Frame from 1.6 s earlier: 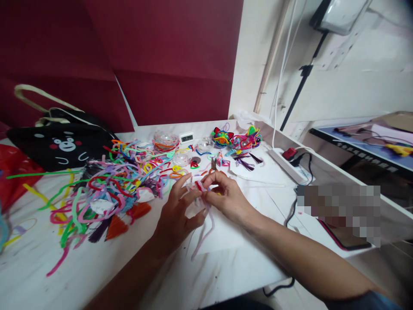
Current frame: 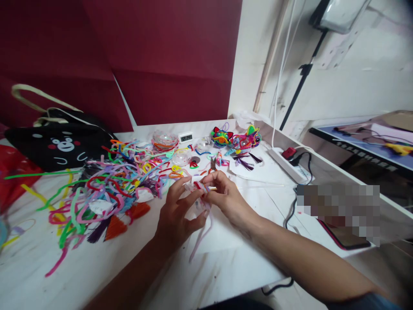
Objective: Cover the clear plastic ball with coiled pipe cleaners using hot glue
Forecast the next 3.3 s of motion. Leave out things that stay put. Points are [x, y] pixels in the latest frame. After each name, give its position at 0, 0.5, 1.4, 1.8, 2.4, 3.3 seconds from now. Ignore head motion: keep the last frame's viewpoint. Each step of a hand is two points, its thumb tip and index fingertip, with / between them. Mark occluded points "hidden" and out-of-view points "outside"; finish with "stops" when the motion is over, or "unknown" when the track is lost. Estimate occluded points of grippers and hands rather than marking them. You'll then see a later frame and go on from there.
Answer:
clear plastic ball with pipe cleaners: [196, 198] [193, 197] [191, 195] [190, 195] [183, 190] [181, 189]
left hand: [203, 207]/[203, 192] [202, 204]/[201, 191] [200, 204]/[197, 186] [197, 202]/[192, 185] [186, 186]/[179, 177] [180, 181]/[173, 176]
right hand: [203, 197]/[205, 184] [202, 200]/[203, 181] [201, 202]/[203, 179] [203, 199]/[204, 178] [201, 181]/[207, 185] [208, 198]/[215, 206]

